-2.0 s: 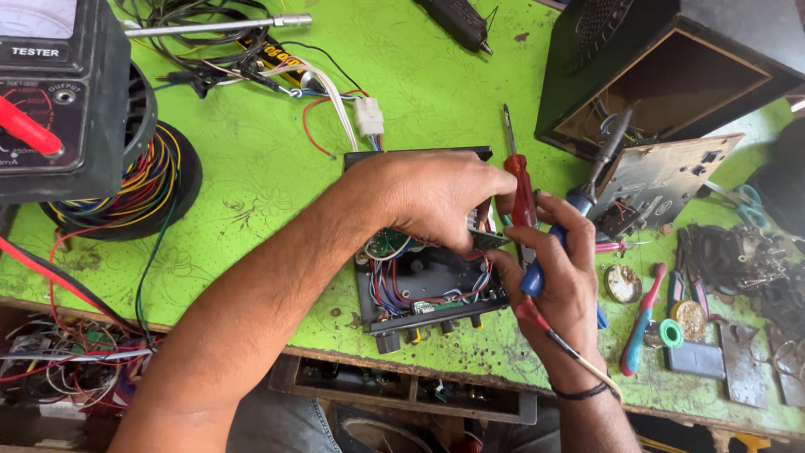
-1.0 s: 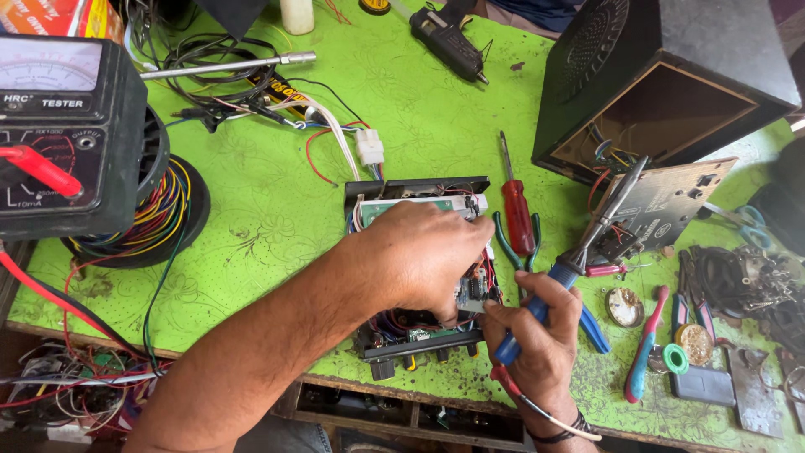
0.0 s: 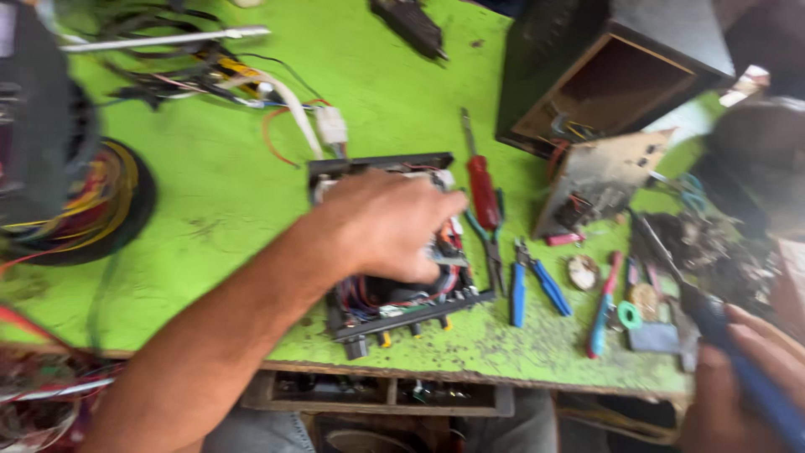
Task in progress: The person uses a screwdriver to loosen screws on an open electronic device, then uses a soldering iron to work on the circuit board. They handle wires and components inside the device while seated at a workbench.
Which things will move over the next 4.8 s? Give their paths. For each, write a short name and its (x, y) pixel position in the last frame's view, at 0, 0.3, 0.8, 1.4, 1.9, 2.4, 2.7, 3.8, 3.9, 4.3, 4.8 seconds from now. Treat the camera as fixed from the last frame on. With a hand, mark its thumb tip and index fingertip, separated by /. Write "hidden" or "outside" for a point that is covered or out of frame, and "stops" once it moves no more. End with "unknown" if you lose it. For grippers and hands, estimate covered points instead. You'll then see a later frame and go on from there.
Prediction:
blue-handled soldering iron: (704, 312) (679, 338) (662, 334) (671, 338) (660, 335) (659, 339) (643, 342) (577, 343) stops
small circuit board with red tape and orange capacitors: (425, 252) (434, 250) (427, 266) (435, 264) (433, 268) (430, 257) (428, 262) (424, 263) stops
left hand: (424, 271)/(434, 225) (434, 277)/(436, 221) (424, 305)/(448, 205) (415, 290)/(450, 219) (419, 301)/(443, 239) (436, 306)/(458, 220) (418, 283)/(443, 224) (422, 294)/(446, 216) (421, 293)/(447, 213) (422, 288)/(449, 208) (421, 286)/(451, 203)
right hand: (700, 341)/(716, 326) (695, 358)/(705, 349) (676, 351)/(686, 348) (686, 359)/(697, 361) (677, 359)/(689, 361) (678, 365)/(688, 365) (656, 366)/(668, 358) (548, 367)/(548, 363) stops

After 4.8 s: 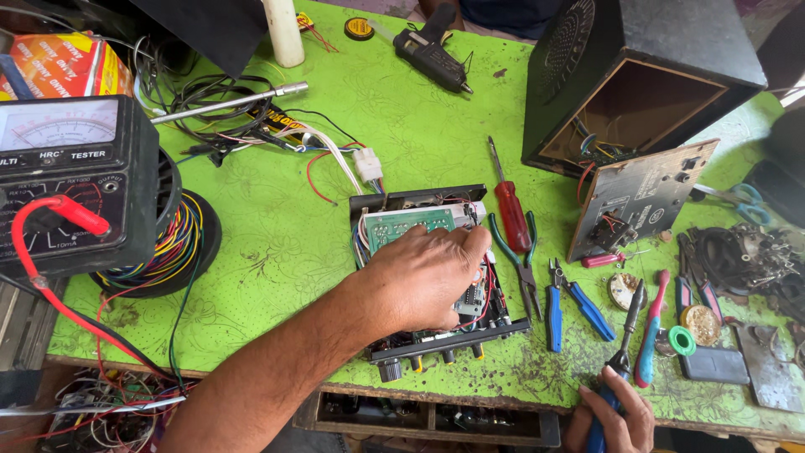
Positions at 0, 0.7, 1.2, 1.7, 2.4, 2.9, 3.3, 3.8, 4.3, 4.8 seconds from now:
small circuit board with red tape and orange capacitors: (447, 292) (438, 297) (431, 298) (429, 299) (430, 300) (427, 301) (415, 293) (412, 291) (419, 293) (423, 293)
left hand: (447, 312)/(472, 233) (476, 301)/(465, 270) (487, 296)/(469, 281) (480, 268)/(468, 272) (481, 294)/(462, 277) (475, 290)/(462, 278) (416, 219)/(405, 230) (374, 276)/(375, 274) (377, 284)/(375, 286) (379, 295)/(376, 288)
right hand: (588, 395)/(587, 391) (586, 395)/(587, 391) (587, 396)/(588, 392) (587, 396)/(587, 391) (588, 397)/(588, 391) (587, 396)/(588, 392) (585, 385)/(587, 384) (586, 390)/(588, 393) (592, 392)/(596, 382) (581, 393)/(588, 370)

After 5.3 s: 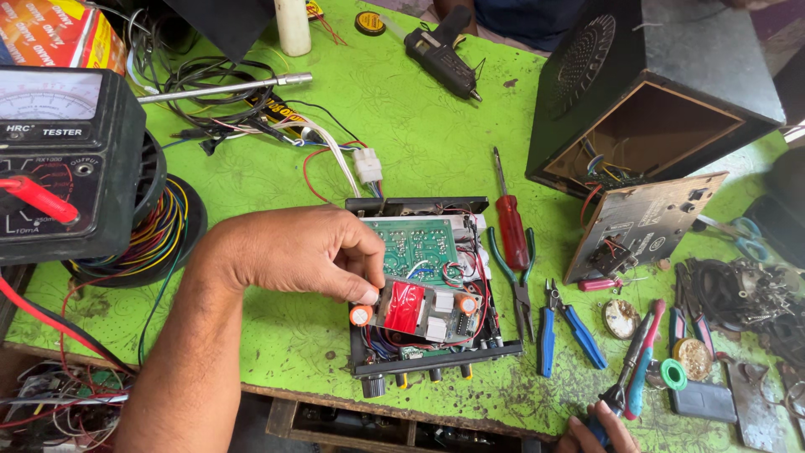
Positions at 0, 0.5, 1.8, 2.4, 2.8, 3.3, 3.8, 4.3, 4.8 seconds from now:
small circuit board with red tape and orange capacitors: (414, 311) (414, 310) (399, 314) (391, 314) (429, 309) (432, 306) (430, 307) (431, 307) (441, 308)
left hand: (370, 299)/(366, 302) (373, 308)/(371, 293) (363, 295)/(369, 288) (375, 256)/(361, 250) (446, 353)/(467, 309) (430, 341)/(466, 295) (429, 336)/(464, 296) (412, 321)/(478, 273) (417, 342)/(464, 294)
right hand: (571, 409)/(577, 389) (567, 406)/(576, 388) (583, 387)/(592, 379) (588, 402)/(595, 399) (570, 422)/(577, 420) (573, 420)/(576, 419) (576, 418)/(577, 421) (573, 422)/(577, 419) (592, 437)/(596, 434)

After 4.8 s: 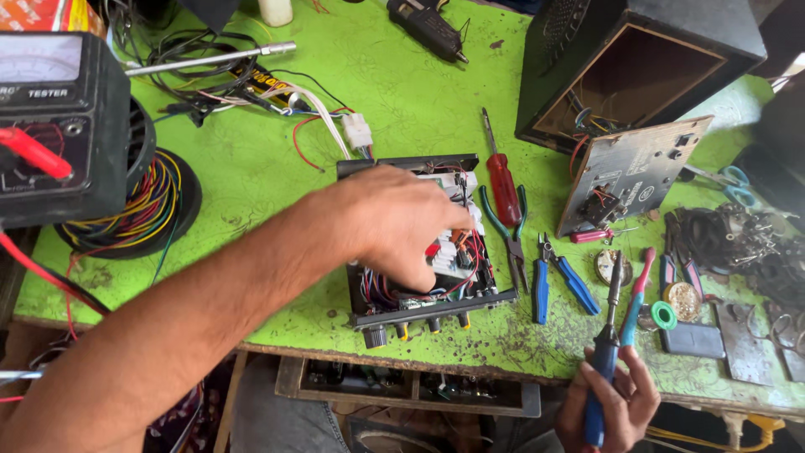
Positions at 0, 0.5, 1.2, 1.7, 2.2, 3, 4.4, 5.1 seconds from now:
blue-handled soldering iron: (606, 345) (565, 264) (563, 253) (545, 226) (620, 307) (698, 332) (533, 331) (524, 327)
small circuit board with red tape and orange capacitors: (434, 252) (444, 265) (433, 228) (428, 229) (432, 232) (440, 223) (431, 231) (429, 232)
left hand: (412, 282)/(456, 238) (427, 284)/(462, 246) (428, 259)/(468, 212) (418, 257)/(444, 217) (426, 248)/(432, 228) (471, 255)/(459, 227) (427, 252)/(424, 221) (429, 257)/(424, 223)
right hand: (585, 370)/(589, 367) (517, 327)/(499, 282) (495, 310)/(492, 277) (472, 251)/(479, 244) (612, 335)/(621, 329) (720, 355)/(731, 342) (553, 395)/(555, 380) (545, 393)/(544, 378)

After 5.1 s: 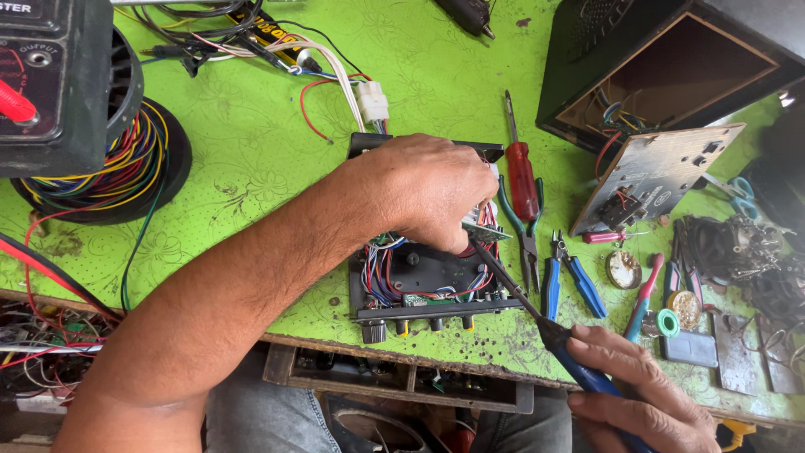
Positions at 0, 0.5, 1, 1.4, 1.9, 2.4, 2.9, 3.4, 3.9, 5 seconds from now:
blue-handled soldering iron: (555, 336) (539, 347) (536, 348) (537, 346) (538, 346) (534, 357) (538, 345) (545, 364) (541, 360) (523, 343)
left hand: (457, 252)/(453, 214) (456, 250)/(451, 214) (454, 250)/(450, 213) (454, 241)/(451, 211) (453, 238)/(461, 212) (447, 234)/(455, 213) (449, 234)/(454, 212) (448, 236)/(452, 213) (448, 236)/(454, 212) (448, 244)/(452, 214)
right hand: (573, 408)/(579, 395) (551, 435)/(544, 410) (544, 445)/(535, 411) (549, 434)/(540, 412) (547, 432)/(541, 410) (547, 446)/(548, 407) (549, 422)/(548, 404) (560, 440)/(569, 392) (557, 436)/(564, 390) (538, 403)/(532, 390)

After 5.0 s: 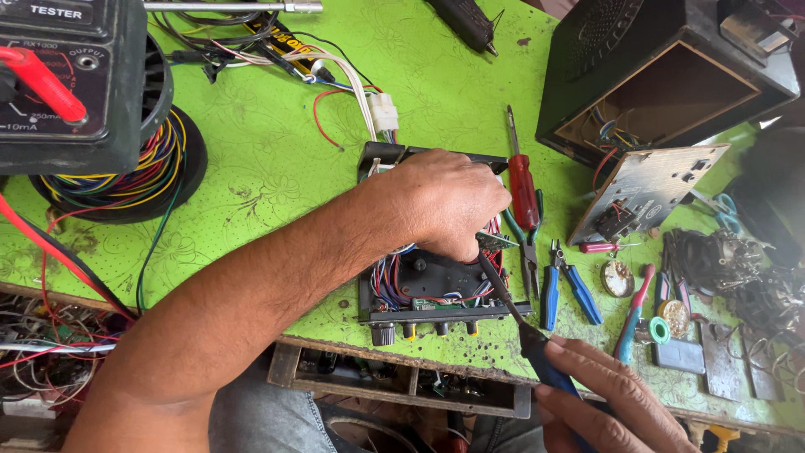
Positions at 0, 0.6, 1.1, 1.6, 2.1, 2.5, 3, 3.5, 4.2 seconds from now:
blue-handled soldering iron: (535, 344) (528, 347) (516, 348) (513, 344) (517, 345) (524, 344) (567, 395) (577, 387) (572, 387)
right hand: (549, 400)/(545, 386) (532, 419)/(526, 396) (518, 426)/(506, 408) (504, 430)/(499, 400) (513, 417)/(508, 393) (530, 404)/(533, 395) outside/(597, 410) (599, 444)/(610, 405) (589, 443)/(603, 403)

